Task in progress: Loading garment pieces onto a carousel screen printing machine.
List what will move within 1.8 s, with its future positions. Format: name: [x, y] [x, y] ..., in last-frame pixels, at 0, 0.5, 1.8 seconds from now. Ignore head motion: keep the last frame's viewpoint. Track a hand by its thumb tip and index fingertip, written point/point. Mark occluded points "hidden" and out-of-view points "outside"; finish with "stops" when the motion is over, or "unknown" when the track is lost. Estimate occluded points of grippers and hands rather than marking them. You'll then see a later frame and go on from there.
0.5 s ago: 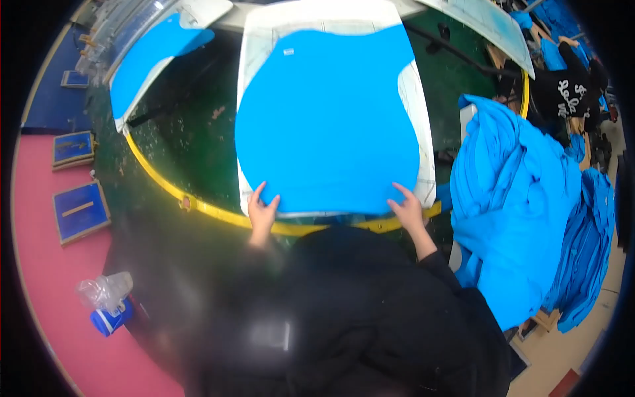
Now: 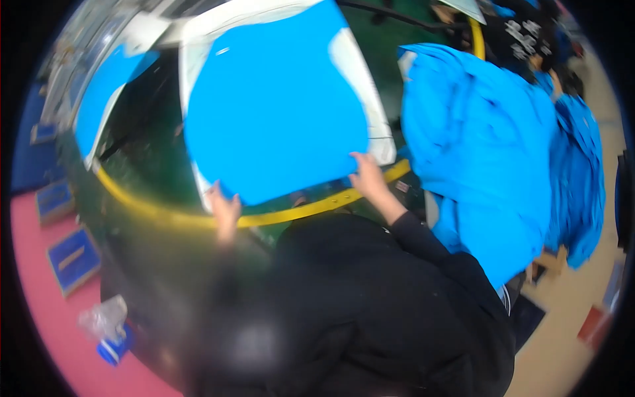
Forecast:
blue fabric garment piece: [493, 154] [493, 154] [507, 197]
left hand: [233, 196]/[214, 181] [309, 184]/[300, 159] [430, 195]/[433, 175]
right hand: [353, 172]/[352, 155] [471, 201]/[478, 193] [605, 245]/[601, 225]

